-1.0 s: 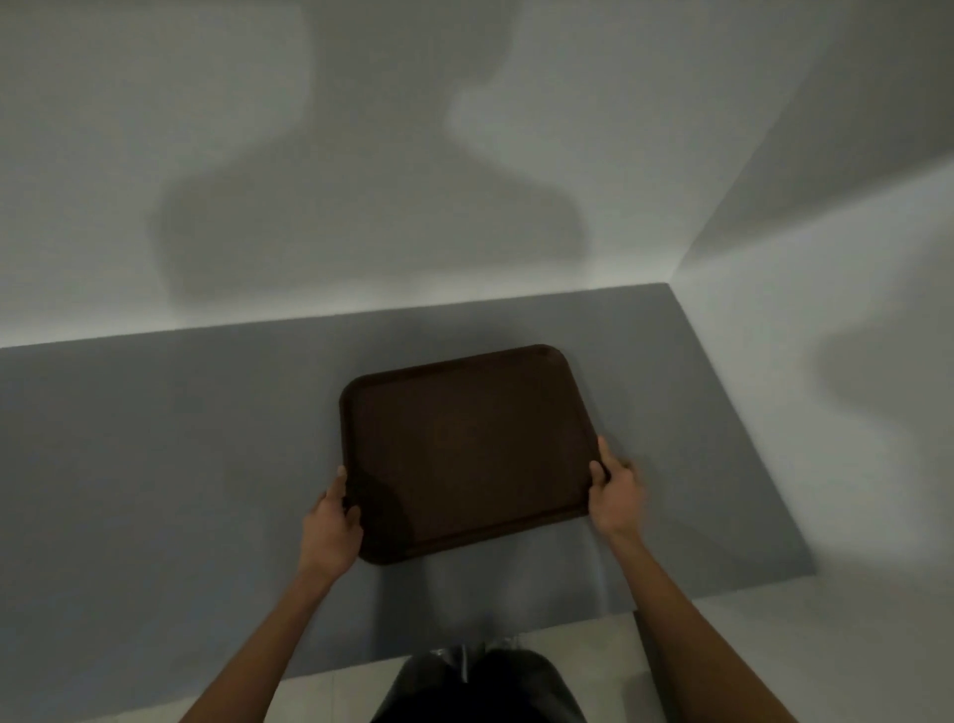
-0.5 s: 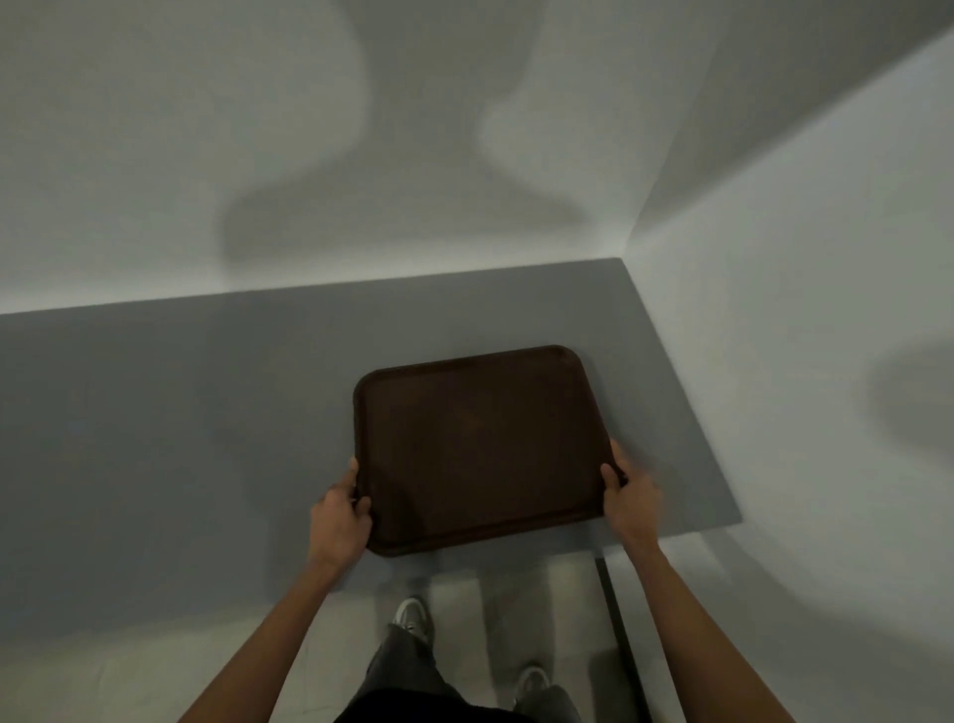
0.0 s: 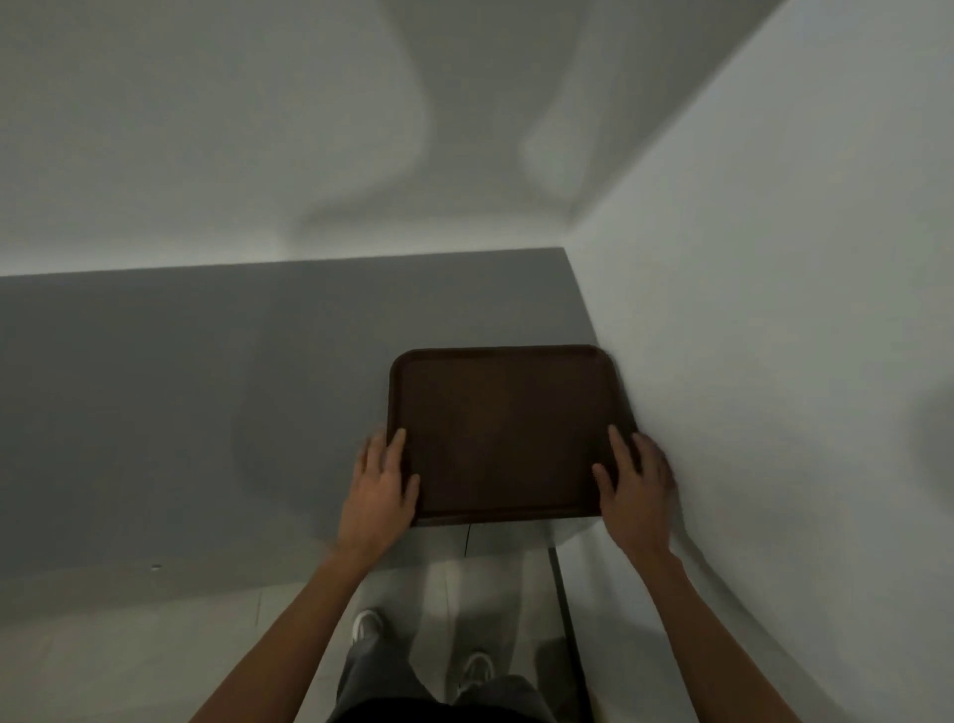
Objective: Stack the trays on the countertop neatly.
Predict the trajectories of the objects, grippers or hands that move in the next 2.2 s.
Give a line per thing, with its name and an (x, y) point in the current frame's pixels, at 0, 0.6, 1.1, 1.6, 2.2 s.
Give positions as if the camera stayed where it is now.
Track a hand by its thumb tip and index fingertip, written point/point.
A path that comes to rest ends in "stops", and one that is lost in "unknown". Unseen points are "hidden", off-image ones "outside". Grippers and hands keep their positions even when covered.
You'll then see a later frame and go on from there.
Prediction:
brown rectangular plastic tray: (510, 434) (476, 387) (465, 336) (463, 323) (460, 309)
left hand: (416, 476)/(400, 431) (399, 469)/(414, 432) (407, 399)/(397, 374) (366, 381)/(354, 360) (368, 362)/(355, 343)
right hand: (598, 468)/(616, 432) (510, 464)/(505, 421) (496, 389)/(499, 354) (566, 346)/(570, 335) (561, 332)/(562, 321)

